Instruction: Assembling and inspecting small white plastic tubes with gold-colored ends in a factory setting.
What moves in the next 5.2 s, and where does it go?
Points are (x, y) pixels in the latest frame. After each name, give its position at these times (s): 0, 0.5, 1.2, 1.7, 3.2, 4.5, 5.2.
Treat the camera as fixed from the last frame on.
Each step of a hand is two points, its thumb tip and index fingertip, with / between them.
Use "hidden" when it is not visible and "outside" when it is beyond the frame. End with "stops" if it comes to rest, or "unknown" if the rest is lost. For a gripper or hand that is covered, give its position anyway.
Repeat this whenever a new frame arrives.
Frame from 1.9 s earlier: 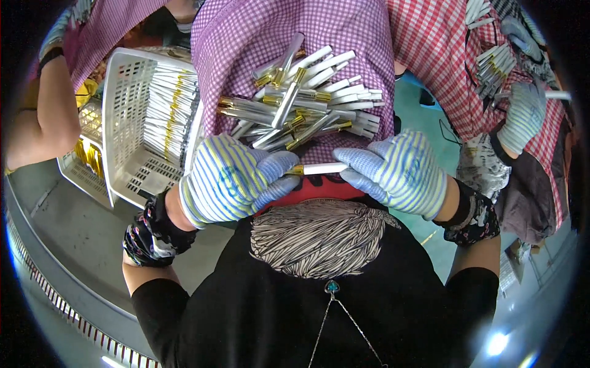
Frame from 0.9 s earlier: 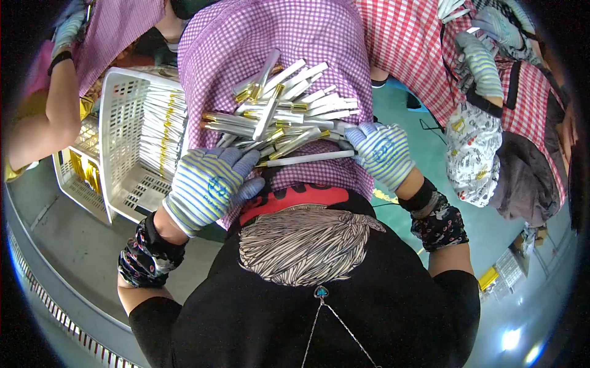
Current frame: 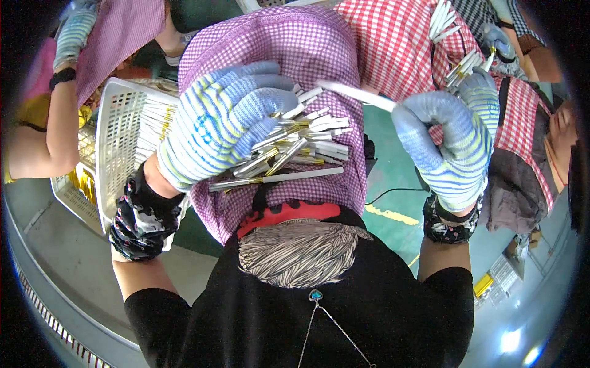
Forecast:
white plastic tube: (364, 97) (322, 56) (295, 127) (295, 179) (299, 170) (299, 170) hidden
clear cap with gold end: (265, 99) (265, 117) (254, 134) (279, 182) (235, 181) hidden hidden
white plastic tube: hidden hidden hidden hidden (324, 66) (310, 185) (304, 188)
left hand: (269, 119)/(284, 97) (277, 132)/(279, 108) (256, 150)/(260, 122) (266, 193)/(272, 169) (255, 119)/(248, 102) (245, 209)/(254, 182) (250, 205)/(257, 183)
right hand: (394, 115)/(410, 113) (297, 65)/(308, 49) (310, 132)/(299, 101) (300, 187)/(292, 165) (362, 94)/(354, 69) (342, 187)/(345, 170) (331, 179)/(323, 172)

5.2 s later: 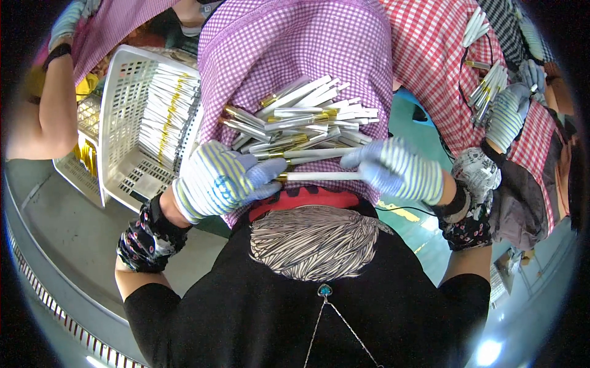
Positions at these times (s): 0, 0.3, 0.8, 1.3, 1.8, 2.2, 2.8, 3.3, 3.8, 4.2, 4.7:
white plastic tube: (326, 176) (322, 162) (322, 162) (322, 162) (322, 162) (322, 162) hidden hidden hidden hidden hidden
clear cap with gold end: (278, 177) (274, 169) (266, 167) (266, 167) (266, 167) (266, 167) hidden hidden hidden hidden hidden
white plastic tube: hidden hidden hidden (340, 95) (382, 52) (334, 103) (321, 150) (329, 152) stops
clear cap with gold end: hidden hidden hidden (301, 108) (319, 110) (276, 111) (299, 152) (270, 152) (270, 152) (270, 152) hidden
white plastic tube: hidden hidden hidden hidden hidden hidden hidden hidden (338, 99) (413, 56) (372, 38)
clear cap with gold end: hidden hidden hidden hidden hidden hidden (312, 93) (312, 93) (319, 85) (318, 82) (308, 88)
left hand: (266, 187)/(276, 165) (257, 183)/(270, 163) (292, 129)/(290, 114) (298, 115)/(301, 83) (322, 128)/(320, 91) (273, 124)/(285, 89) (282, 164)/(292, 141) (260, 183)/(269, 155) (308, 104)/(304, 84) (301, 96)/(307, 75) (305, 112)/(299, 78)
right hand: (355, 169)/(347, 161) (348, 120)/(341, 101) (344, 88)/(337, 77) (360, 94)/(356, 82) (375, 63)/(339, 56) (352, 111)/(339, 81) (334, 160)/(326, 137) (353, 97)/(346, 83) (366, 98)/(366, 85) (442, 68)/(447, 53) (350, 56)/(344, 36)

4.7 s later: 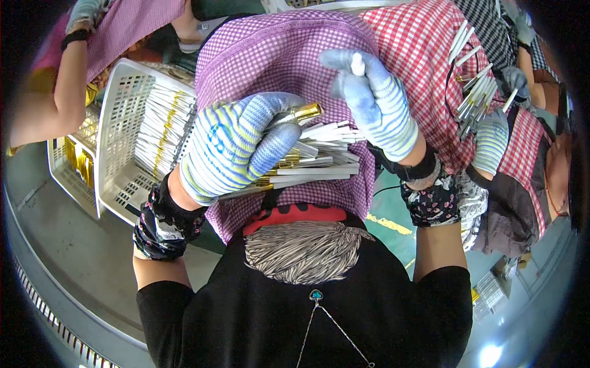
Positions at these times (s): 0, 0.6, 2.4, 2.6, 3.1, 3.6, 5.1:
white plastic tube: (358, 64) (314, 153) hidden hidden hidden hidden hidden
clear cap with gold end: (298, 114) (284, 156) hidden hidden hidden hidden hidden
white plastic tube: hidden hidden (351, 91) (384, 102) (317, 130) (313, 139) (330, 160)
silver cap with gold end: hidden hidden (269, 131) (254, 116) (251, 136) (255, 145) (282, 116)
left hand: (295, 136)/(290, 104) (279, 174)/(286, 143) (284, 144)/(292, 116) (252, 130)/(250, 100) (254, 150)/(252, 125) (252, 158)/(264, 134) (256, 185)/(270, 164)
right hand: (337, 83)/(331, 63) (327, 159)/(315, 127) (371, 98)/(359, 80) (379, 107)/(354, 83) (318, 137)/(317, 111) (311, 152)/(302, 115) (340, 152)/(337, 142)

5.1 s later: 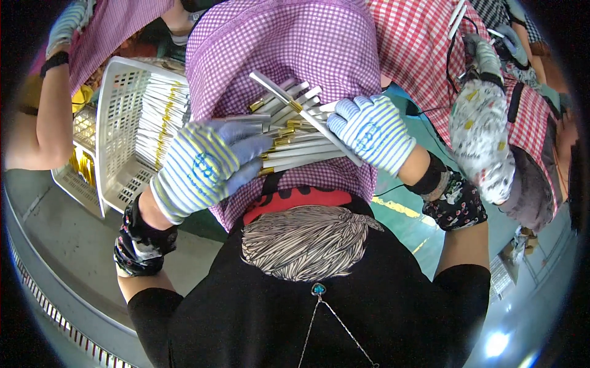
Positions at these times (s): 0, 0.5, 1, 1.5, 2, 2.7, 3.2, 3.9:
white plastic tube: (331, 137) (321, 152) hidden hidden hidden hidden hidden hidden
silver cap with gold end: (277, 91) (271, 136) hidden hidden hidden hidden hidden hidden
clear cap with gold end: hidden (328, 109) (272, 121) (237, 95) (235, 106) (269, 162) (264, 170) hidden
white plastic tube: hidden hidden hidden (290, 107) (300, 85) (310, 151) (307, 160) (305, 157)
left hand: (253, 164)/(267, 142) (254, 139)/(277, 113) (261, 167)/(270, 120) (237, 112)/(243, 90) (234, 121)/(237, 92) (264, 187)/(278, 160) (247, 184)/(259, 154) (270, 147)/(271, 109)
right hand: (341, 128)/(338, 118) (353, 123)/(357, 108) (303, 138)/(307, 119) (314, 100)/(315, 94) (365, 105)/(367, 91) (348, 161)/(345, 137) (344, 153)/(332, 144) (319, 134)/(324, 111)

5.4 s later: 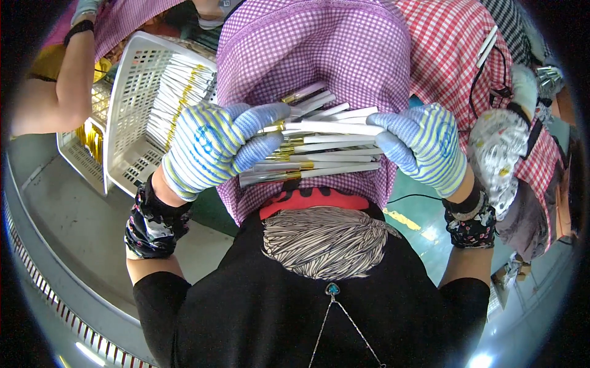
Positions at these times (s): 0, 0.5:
clear cap with gold end: (271, 129) (298, 164)
white plastic tube: (335, 128) (337, 165)
left hand: (273, 139)/(283, 107) (286, 180)/(296, 152)
right hand: (377, 140)/(379, 117) (366, 174)/(371, 164)

